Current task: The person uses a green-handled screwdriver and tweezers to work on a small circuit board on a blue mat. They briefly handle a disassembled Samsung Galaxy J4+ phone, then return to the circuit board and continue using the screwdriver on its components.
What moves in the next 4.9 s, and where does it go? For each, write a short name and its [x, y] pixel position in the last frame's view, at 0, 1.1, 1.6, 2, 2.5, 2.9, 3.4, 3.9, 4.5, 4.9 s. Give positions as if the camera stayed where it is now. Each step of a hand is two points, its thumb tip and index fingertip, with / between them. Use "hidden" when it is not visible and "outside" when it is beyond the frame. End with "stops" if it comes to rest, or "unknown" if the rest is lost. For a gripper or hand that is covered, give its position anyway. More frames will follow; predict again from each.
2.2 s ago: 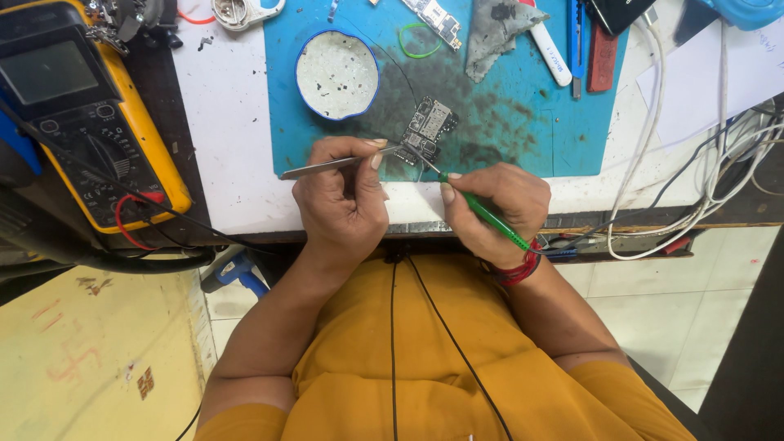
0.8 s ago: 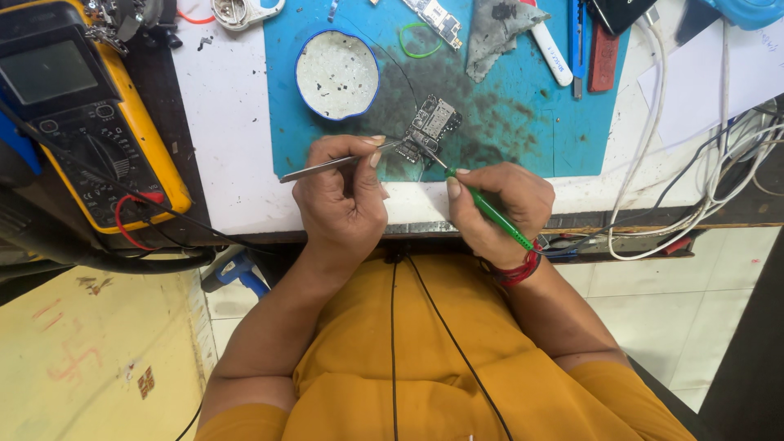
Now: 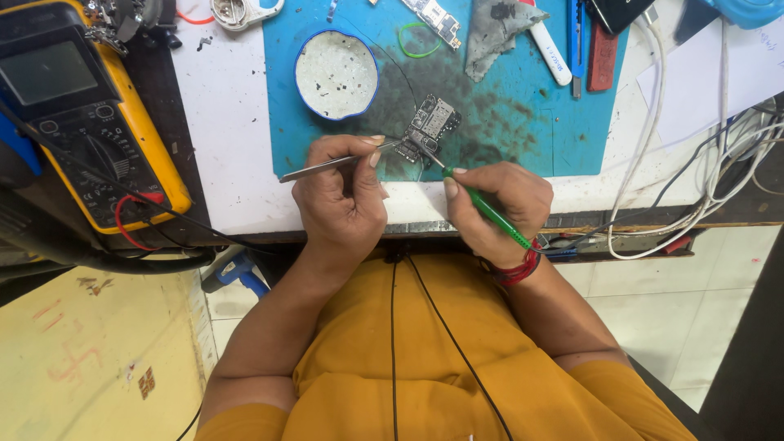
green-handled screwdriver-like tool: [478, 202] [461, 155] [477, 198] [485, 202] [485, 204] [485, 205] [486, 206] [455, 168] [487, 217] [483, 218]
metal tweezers: [337, 163] [347, 171] [341, 168] [345, 168] [346, 170] [347, 169] [347, 169] [348, 167] [360, 173] [358, 172]
left hand: [374, 153]/[366, 146] [381, 162]/[373, 157] [378, 159]/[368, 154] [382, 160]/[374, 155] [382, 161]/[375, 156] [383, 161]/[375, 156] [383, 160]/[375, 155] [384, 159]/[377, 155] [394, 163]/[388, 159] [392, 164]/[387, 160]
right hand: [454, 181]/[462, 177] [457, 151]/[436, 117] [458, 181]/[470, 170] [461, 181]/[472, 182] [459, 181]/[469, 182] [460, 182]/[471, 184] [464, 182]/[471, 184] [435, 169]/[436, 132] [471, 195]/[479, 191] [465, 198]/[476, 198]

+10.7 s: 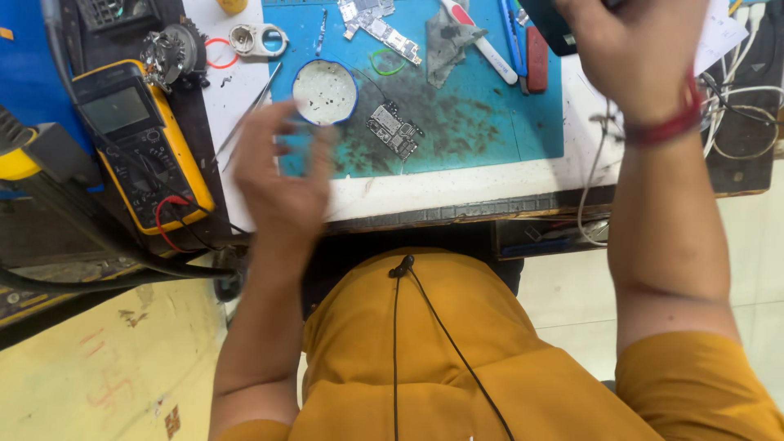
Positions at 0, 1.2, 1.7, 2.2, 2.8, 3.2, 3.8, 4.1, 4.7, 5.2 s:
small circuit board: [394, 130] [398, 127] [465, 63] stops
disassembled Samsung phone: [554, 22] [296, 134] [388, 128] [425, 133] [421, 136] [421, 135] [421, 135] stops
white charging cable: [597, 165] [533, 223] [557, 218] [574, 212] [569, 228] [565, 224] [567, 222] [567, 226] [569, 226] [573, 230]
left hand: [337, 130]/[305, 99] [356, 185]/[359, 181] [420, 200]/[419, 177] [379, 171]/[364, 130] [392, 169]/[385, 149] [395, 169]/[380, 142] [400, 175]/[391, 135] [396, 174]/[383, 129] [390, 178]/[377, 145] [399, 186]/[382, 134]
right hand: [586, 24]/[586, 9] [403, 143]/[417, 111] [428, 168]/[426, 148] [460, 158]/[450, 134] [441, 165]/[449, 143] stops

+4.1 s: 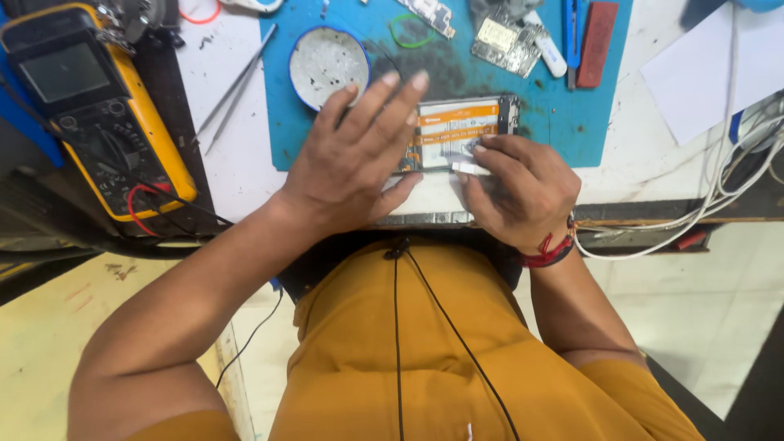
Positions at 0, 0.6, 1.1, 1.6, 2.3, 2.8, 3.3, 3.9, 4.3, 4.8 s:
disassembled Samsung phone: [443, 132] [448, 130] [450, 134] [450, 134] [448, 134] [446, 125] [447, 122] [415, 177] [419, 172] [415, 236]
white charging cable: [600, 257] [604, 258] [606, 263] [611, 268] [602, 261] [606, 264] [637, 275] [590, 282] [585, 280] [573, 273]
left hand: [410, 172]/[401, 119] [403, 176]/[391, 136] [413, 186]/[400, 125] [416, 181]/[401, 136] [404, 179]/[402, 149] [411, 174]/[406, 115] [417, 138]/[405, 113] [400, 160]/[400, 142] [397, 153]/[407, 122] [378, 163]/[447, 179]
right hand: [466, 169]/[480, 148] [467, 165]/[482, 144] [470, 165]/[484, 148] [474, 166]/[485, 150] [471, 164]/[482, 147] [486, 163]/[489, 142] [503, 124]/[510, 109] [454, 213]/[457, 194] [453, 208]/[465, 200] [429, 250]/[428, 230]

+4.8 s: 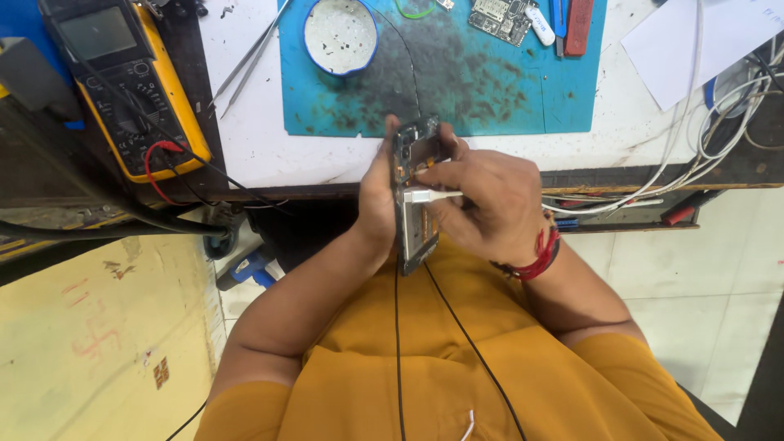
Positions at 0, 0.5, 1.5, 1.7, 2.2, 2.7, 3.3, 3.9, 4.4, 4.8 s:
disassembled Samsung phone: [416, 194] [425, 201] [422, 187] [421, 188] [402, 169] [416, 127] [389, 104] [399, 108] [472, 162] [474, 171]
white charging cable: [570, 211] [593, 205] [560, 208] [559, 207] [559, 204] [608, 202] [592, 205] [599, 202] [666, 195] [659, 187]
left hand: [381, 122]/[447, 136] [413, 132]/[467, 155] [394, 120]/[442, 141] [393, 125]/[437, 139] [359, 124]/[406, 126] [386, 112]/[391, 92] [340, 87]/[346, 85] [353, 94]/[362, 70] [414, 159]/[417, 142] [424, 181]/[426, 163]
right hand: [430, 201]/[429, 178] [449, 213]/[444, 184] [455, 216]/[431, 167] [456, 222]/[430, 169] [423, 231]/[419, 169] [517, 164]/[501, 139] [475, 177]/[467, 174] [474, 172]/[471, 171] [532, 169]/[532, 154] [537, 178]/[530, 172]

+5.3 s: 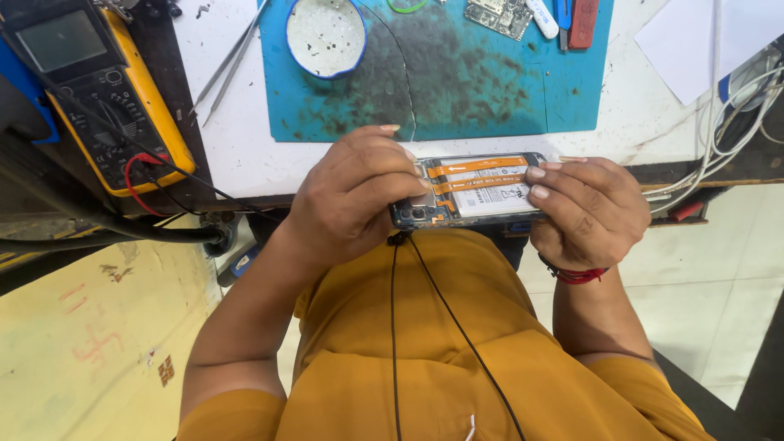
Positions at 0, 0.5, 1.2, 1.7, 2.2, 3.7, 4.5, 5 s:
green-handled screwdriver-like tool: hidden hidden hidden hidden hidden [740, 61] [534, 38] [488, 66]
small circuit board: [499, 16] [499, 16] [499, 16] [499, 16] [499, 16] [499, 16] [492, 17] [425, 93]
disassembled Samsung phone: [468, 190] [466, 176] [469, 148] [641, 28] hidden outside stops
white charging cable: [664, 202] [661, 217] [651, 216] [626, 165] hidden [645, 101] stops
left hand: [409, 195]/[418, 186] [418, 175]/[420, 163] [429, 145]/[428, 135] [414, 132]/[406, 97] [380, 111]/[365, 80] [361, 88]/[286, 24] [364, 93]/[301, 33] [383, 111]/[368, 74]
right hand: [541, 192]/[536, 187] [514, 179]/[524, 164] [504, 181]/[511, 163] [655, 62]/[674, 49] unknown

